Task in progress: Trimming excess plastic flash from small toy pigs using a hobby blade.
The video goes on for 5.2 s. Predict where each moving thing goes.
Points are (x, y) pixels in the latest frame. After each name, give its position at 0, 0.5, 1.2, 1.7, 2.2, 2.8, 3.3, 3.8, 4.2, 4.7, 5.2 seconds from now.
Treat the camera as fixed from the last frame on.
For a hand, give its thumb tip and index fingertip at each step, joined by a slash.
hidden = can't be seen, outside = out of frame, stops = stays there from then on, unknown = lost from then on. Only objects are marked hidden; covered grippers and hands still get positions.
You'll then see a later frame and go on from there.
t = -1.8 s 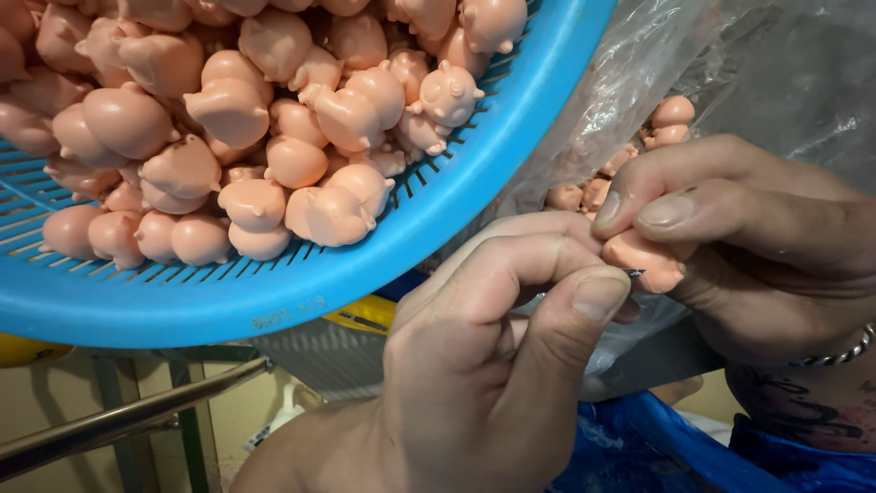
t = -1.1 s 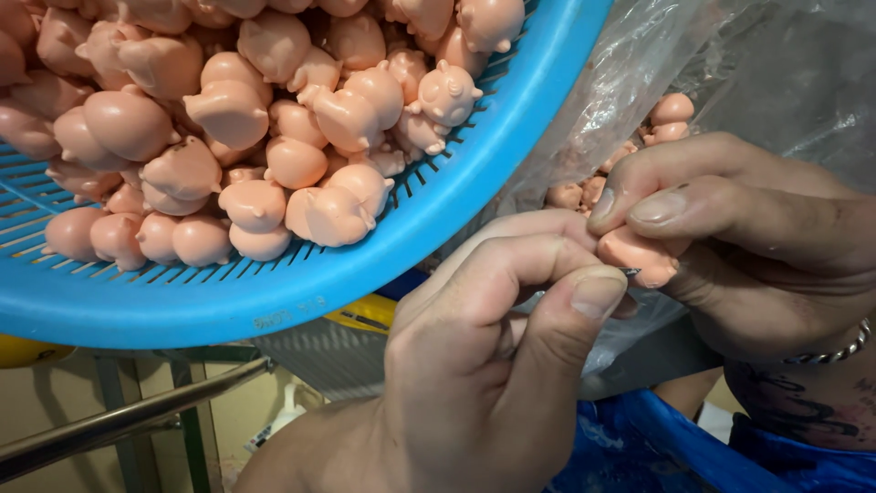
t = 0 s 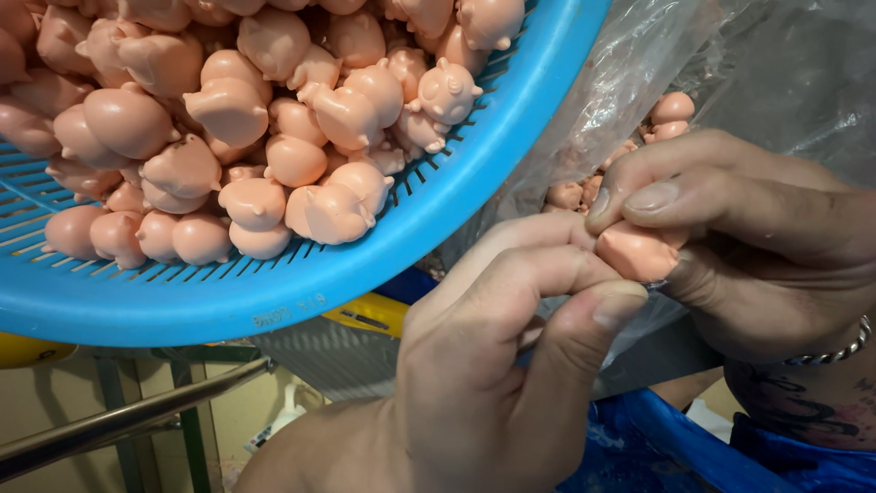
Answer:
small pink toy pig: (639, 252) (640, 247) (638, 247) (638, 252) (645, 239) (653, 214) (656, 232) (639, 249) (634, 249) (633, 256) (630, 256)
thin metal hobby blade: (650, 285) (641, 276) (635, 275) (646, 290) (628, 301) (606, 275) (620, 273) (631, 272) (632, 277) (628, 280) (626, 286)
left hand: (628, 305)/(626, 281) (618, 293)/(613, 273) (616, 292)/(609, 272) (620, 310)/(618, 285) (590, 312)/(607, 287) (572, 307)/(582, 263) (580, 288)/(585, 276) (605, 293)/(599, 278) (605, 297)/(601, 281) (605, 299)/(594, 287) (601, 303)/(596, 292)
right hand: (628, 260)/(636, 221) (633, 266)/(634, 220) (624, 265)/(628, 225) (631, 267)/(627, 220) (688, 254)/(642, 212) (697, 244)/(623, 172) (685, 258)/(693, 187) (668, 292)/(682, 222) (648, 272)/(670, 226) (645, 273)/(670, 230) (647, 289)/(662, 230)

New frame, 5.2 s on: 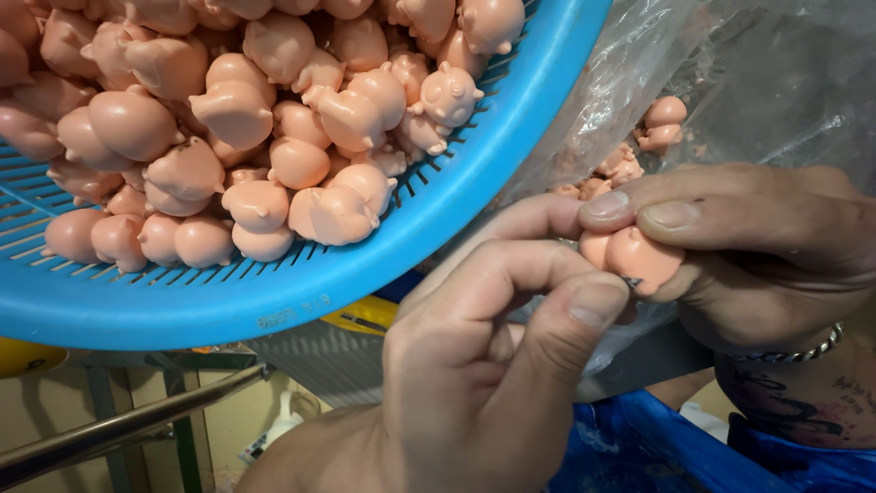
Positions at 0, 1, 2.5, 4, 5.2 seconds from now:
small pink toy pig: (632, 255) (628, 252) (646, 232) (635, 251) (683, 224)
thin metal hobby blade: (631, 282) (627, 281) (616, 263) (613, 260) (630, 274)
left hand: (607, 299)/(601, 289) (607, 297)/(603, 281) (582, 286)/(587, 266) (585, 290)/(586, 275) (591, 297)/(593, 276)
right hand: (649, 287)/(664, 229) (641, 285)/(656, 227) (697, 269)/(714, 210) (639, 299)/(649, 240) (711, 259)/(694, 152)

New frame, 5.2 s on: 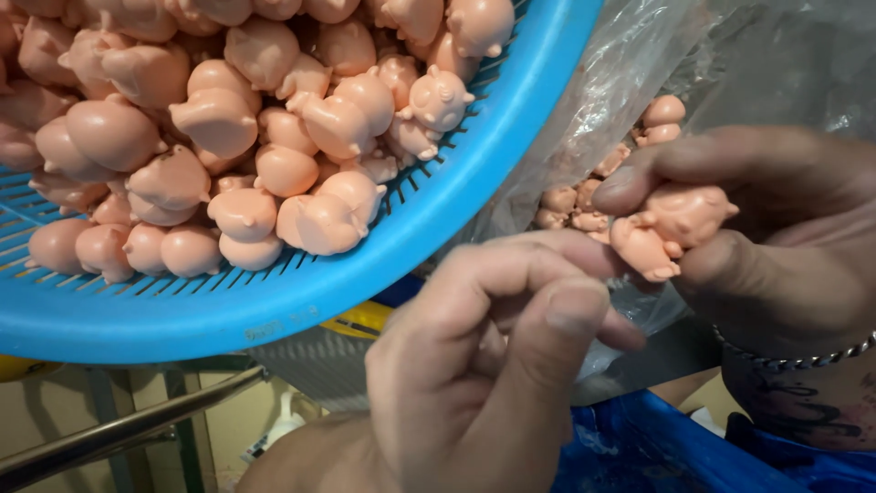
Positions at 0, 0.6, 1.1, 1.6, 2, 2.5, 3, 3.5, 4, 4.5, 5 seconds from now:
small pink toy pig: (671, 229) (653, 253) (653, 254) (651, 252) (650, 250) (650, 252) (648, 252) (649, 249) (647, 248) (645, 251) (656, 246)
left hand: (576, 305)/(579, 284) (571, 295)/(587, 294) (582, 295)/(589, 290) (603, 301)/(605, 309) (599, 302)/(603, 297) (586, 299)/(598, 291) (587, 300)/(595, 290) (595, 298)/(601, 293) (599, 300)/(599, 289) (603, 305)/(605, 297) (584, 306)/(592, 308)
right hand: (699, 264)/(681, 157) (675, 278)/(688, 199) (675, 279)/(679, 202) (673, 280)/(675, 200) (673, 278)/(671, 201) (673, 280)/(670, 203) (672, 280)/(670, 203) (672, 277)/(672, 201) (669, 277)/(664, 200) (681, 278)/(659, 206) (682, 267)/(679, 197)

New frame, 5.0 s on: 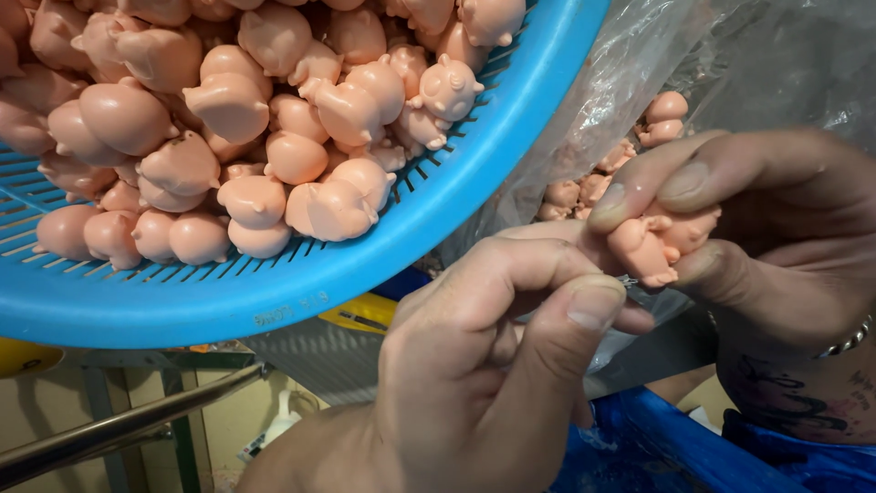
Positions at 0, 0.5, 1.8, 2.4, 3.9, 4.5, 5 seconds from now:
small pink toy pig: (661, 242) (665, 242) (660, 249) (723, 189) hidden hidden hidden
thin metal hobby blade: (627, 282) (631, 283) (643, 292) hidden hidden (627, 398) (608, 300)
small pink toy pig: hidden hidden hidden hidden hidden (647, 251) (647, 276)
left hand: (593, 300)/(600, 302) (602, 301)/(605, 297) (615, 299)/(624, 316) (656, 345)/(667, 321) outside (598, 417)/(604, 378) (580, 326)/(585, 298)
right hand: (688, 263)/(685, 193) (691, 269)/(718, 187) (690, 269)/(683, 201) (803, 154)/(741, 141) (257, 30)/outside (717, 232)/(648, 173) (674, 312)/(633, 237)

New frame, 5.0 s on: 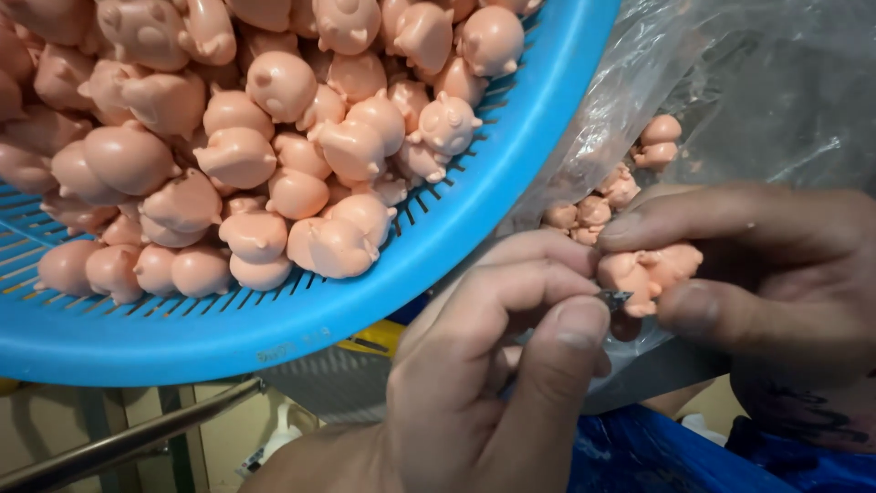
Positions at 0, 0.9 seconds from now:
small pink toy pig: (649, 274) (648, 223)
left hand: (587, 324)/(591, 297) (613, 320)/(617, 274)
right hand: (676, 309)/(635, 236) (633, 295)/(633, 262)

